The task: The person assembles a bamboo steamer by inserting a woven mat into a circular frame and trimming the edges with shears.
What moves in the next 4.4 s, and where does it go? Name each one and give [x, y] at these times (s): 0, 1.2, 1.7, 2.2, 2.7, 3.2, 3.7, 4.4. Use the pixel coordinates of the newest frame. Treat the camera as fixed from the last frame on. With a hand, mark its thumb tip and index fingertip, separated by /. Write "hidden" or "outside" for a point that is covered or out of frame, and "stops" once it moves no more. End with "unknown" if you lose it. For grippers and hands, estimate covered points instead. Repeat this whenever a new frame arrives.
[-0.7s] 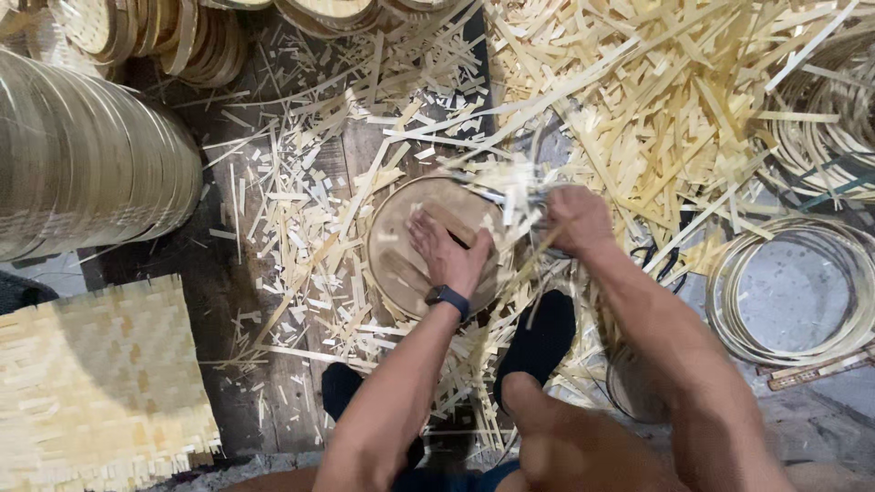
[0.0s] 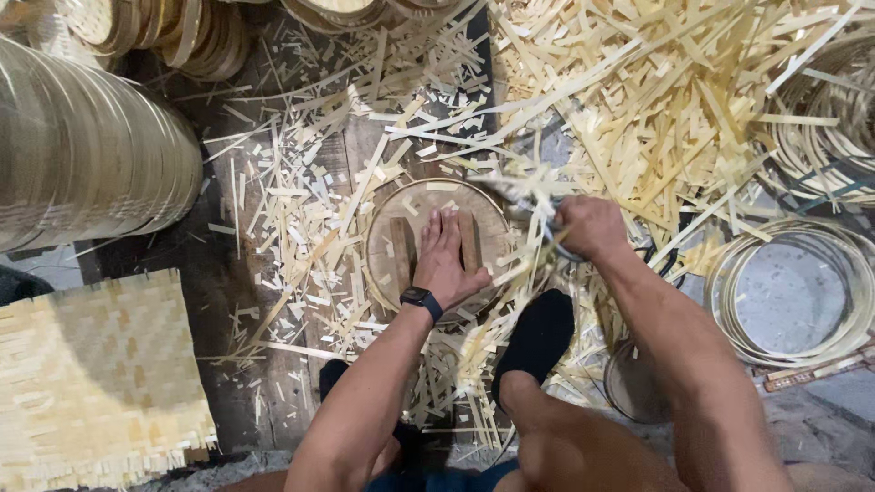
black-handled metal shears: [533, 209] [731, 236] stops
round wooden press disc with two handles: [437, 250] [477, 244] [468, 230] [466, 204] [468, 191] [461, 193] [520, 200] [511, 212]
round bamboo frame with woven mat: [437, 250] [475, 240] [468, 230] [466, 204] [468, 191] [461, 193] [495, 182] [362, 150]
left hand: [485, 273]/[449, 210] [504, 167]/[489, 154] [418, 190]/[405, 188] [412, 194]/[423, 198] [430, 233]/[436, 228] [423, 239]/[417, 216] [459, 210]/[462, 174] [237, 136]/[267, 147]
right hand: [560, 222]/[568, 207] [545, 236]/[553, 248] [566, 226]/[574, 228] [544, 232]/[543, 236] [536, 237]/[536, 234] [540, 233]/[548, 230] [496, 230]/[502, 218] [539, 246]/[532, 204]

